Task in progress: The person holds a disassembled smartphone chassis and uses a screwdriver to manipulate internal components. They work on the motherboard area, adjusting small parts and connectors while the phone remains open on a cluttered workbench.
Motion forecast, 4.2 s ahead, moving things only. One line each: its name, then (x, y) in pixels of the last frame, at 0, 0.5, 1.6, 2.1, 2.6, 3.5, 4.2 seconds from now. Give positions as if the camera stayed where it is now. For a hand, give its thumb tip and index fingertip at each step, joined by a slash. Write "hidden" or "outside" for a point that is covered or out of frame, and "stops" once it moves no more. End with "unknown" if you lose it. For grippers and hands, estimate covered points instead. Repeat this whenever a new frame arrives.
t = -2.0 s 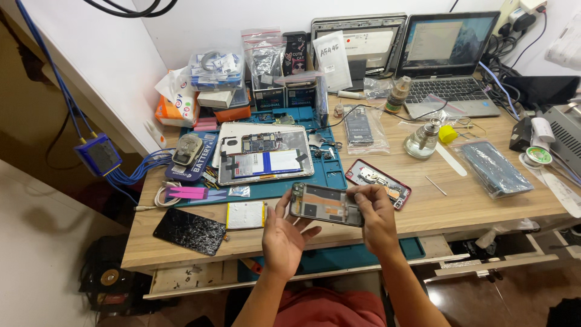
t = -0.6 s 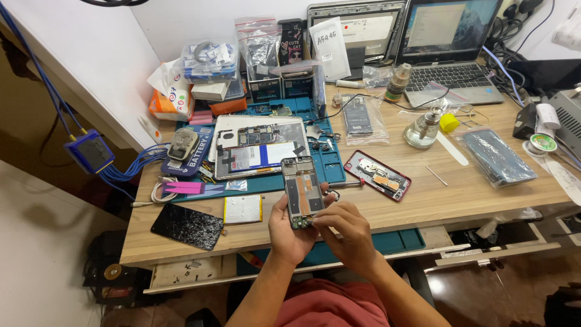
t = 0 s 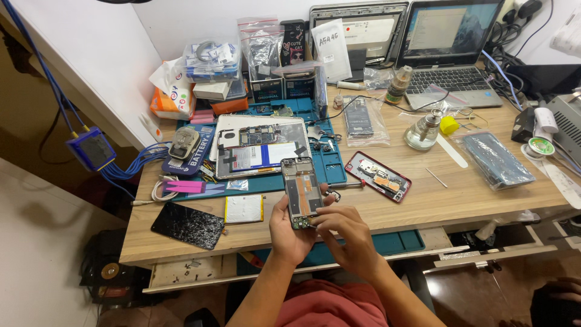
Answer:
right hand: (320, 233)/(319, 238) (322, 226)/(324, 229) (318, 224)/(316, 225) (315, 225)/(314, 226) (316, 225)/(316, 224) (322, 227)/(321, 224) (308, 237)/(308, 231)

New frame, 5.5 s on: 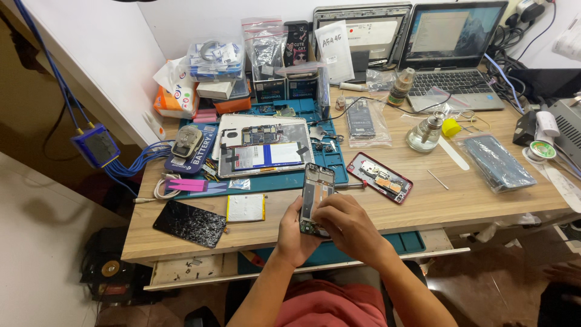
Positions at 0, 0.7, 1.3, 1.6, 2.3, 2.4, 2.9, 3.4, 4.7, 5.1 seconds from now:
open smartphone chassis: (317, 200) (315, 198) (312, 196) (306, 191) (301, 188) (302, 187) (303, 190) stops
left hand: (299, 196)/(322, 205) (304, 192)/(324, 205) (295, 195)/(321, 198) (290, 198)/(318, 186) (314, 226)/(301, 184) (316, 225)/(303, 186) (312, 218)/(303, 187) (308, 216)/(302, 186) (315, 214)/(303, 182) (316, 216)/(304, 182)
right hand: (319, 220)/(315, 225) (315, 224)/(312, 228) (326, 218)/(321, 218) (332, 224)/(331, 221) (336, 224)/(333, 219) (335, 226)/(334, 219) (335, 225)/(333, 220) (334, 225)/(331, 219) (325, 218)/(320, 221) (324, 218)/(319, 220)

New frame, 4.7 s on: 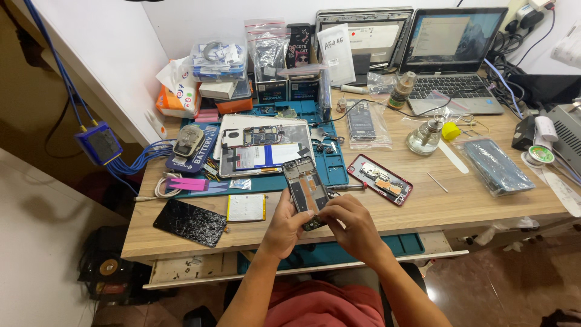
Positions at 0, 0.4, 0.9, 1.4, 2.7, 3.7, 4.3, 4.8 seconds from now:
open smartphone chassis: (307, 193) (307, 193) (308, 194) (307, 193) (290, 185) (305, 212) (303, 218) (306, 219)
small black speaker module: (333, 193) (333, 193) (333, 193) (333, 193) hidden (334, 175) (342, 178) hidden
left hand: (315, 215)/(304, 183) (316, 216)/(305, 183) (316, 217)/(306, 185) (316, 214)/(305, 183) (288, 190)/(288, 184) (297, 196)/(310, 185) (296, 201)/(315, 191) (300, 203)/(320, 191)
right hand: (325, 219)/(321, 222) (324, 218)/(320, 221) (323, 223)/(320, 222) (324, 223)/(321, 219) (326, 190)/(324, 188) (336, 192)/(332, 189) (338, 188)/(334, 187) (329, 189)/(326, 193)

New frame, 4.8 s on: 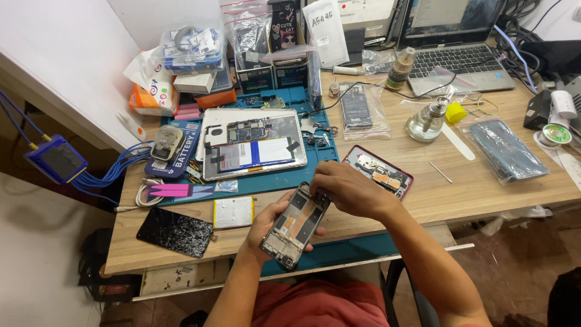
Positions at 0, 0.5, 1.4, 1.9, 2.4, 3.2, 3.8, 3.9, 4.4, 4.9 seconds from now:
left hand: (288, 209)/(309, 194) (290, 208)/(310, 196) (293, 210)/(313, 196) (293, 210)/(314, 195) (292, 210)/(313, 195) (290, 210)/(311, 196) (284, 205)/(298, 191) (281, 202)/(296, 191) (275, 197)/(294, 189) (280, 201)/(293, 192)
right hand: (319, 193)/(316, 198) (317, 195)/(315, 203) (315, 196)/(320, 204) (315, 195)/(317, 204) (315, 195)/(319, 204) (313, 195)/(311, 202) (334, 196)/(328, 191) (336, 200)/(332, 197) stops

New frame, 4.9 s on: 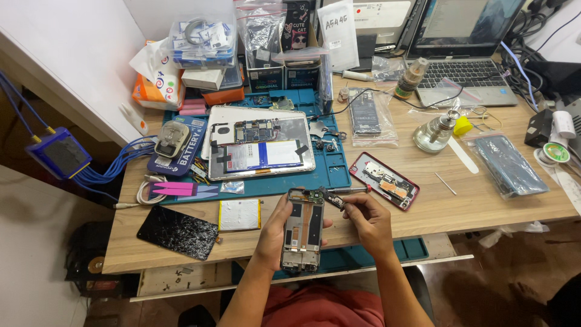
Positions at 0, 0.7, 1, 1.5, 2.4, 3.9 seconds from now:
open smartphone chassis: (302, 230) (310, 244) (312, 245) (312, 244) (312, 245) (317, 246)
left hand: (293, 207)/(305, 198) (306, 221)/(316, 204) (305, 222)/(316, 208) (306, 224)/(313, 217) (308, 227)/(315, 217) (314, 229)/(321, 220)

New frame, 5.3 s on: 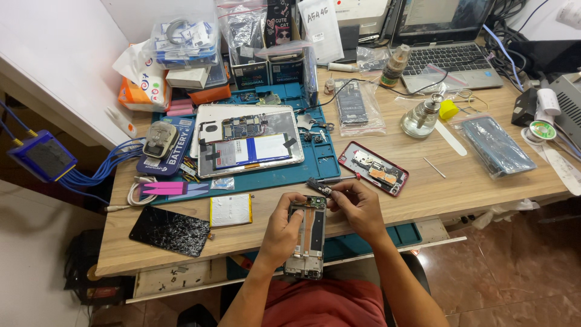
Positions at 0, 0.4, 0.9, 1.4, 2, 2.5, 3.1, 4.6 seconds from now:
right hand: (334, 199)/(332, 194) (334, 199)/(332, 194) (335, 201)/(333, 195) (335, 202)/(333, 197) (333, 202)/(330, 198) (333, 203)/(331, 199) (332, 209)/(331, 208) (328, 208)/(330, 209)

